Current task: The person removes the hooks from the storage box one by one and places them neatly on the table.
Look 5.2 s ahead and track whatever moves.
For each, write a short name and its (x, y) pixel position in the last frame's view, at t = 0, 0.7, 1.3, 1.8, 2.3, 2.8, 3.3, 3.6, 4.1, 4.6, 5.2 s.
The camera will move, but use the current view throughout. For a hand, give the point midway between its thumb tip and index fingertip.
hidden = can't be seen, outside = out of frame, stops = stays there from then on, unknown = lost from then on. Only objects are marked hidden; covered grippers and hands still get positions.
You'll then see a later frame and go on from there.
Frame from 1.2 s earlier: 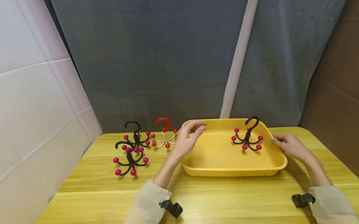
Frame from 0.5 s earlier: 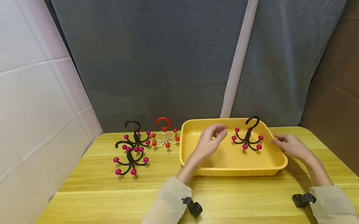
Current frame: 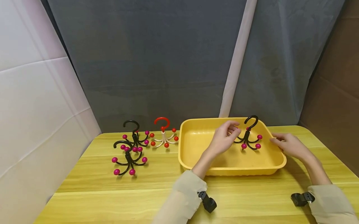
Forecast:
black multi-prong hook with pink ball tips: (247, 134) (247, 134) (247, 135) (248, 137) (245, 135) (239, 134) (231, 133) (225, 133) (218, 134) (208, 134) (194, 136)
left hand: (232, 127) (239, 123) (241, 123) (242, 126) (239, 123) (232, 122) (222, 120) (216, 120) (208, 118) (197, 118) (182, 120)

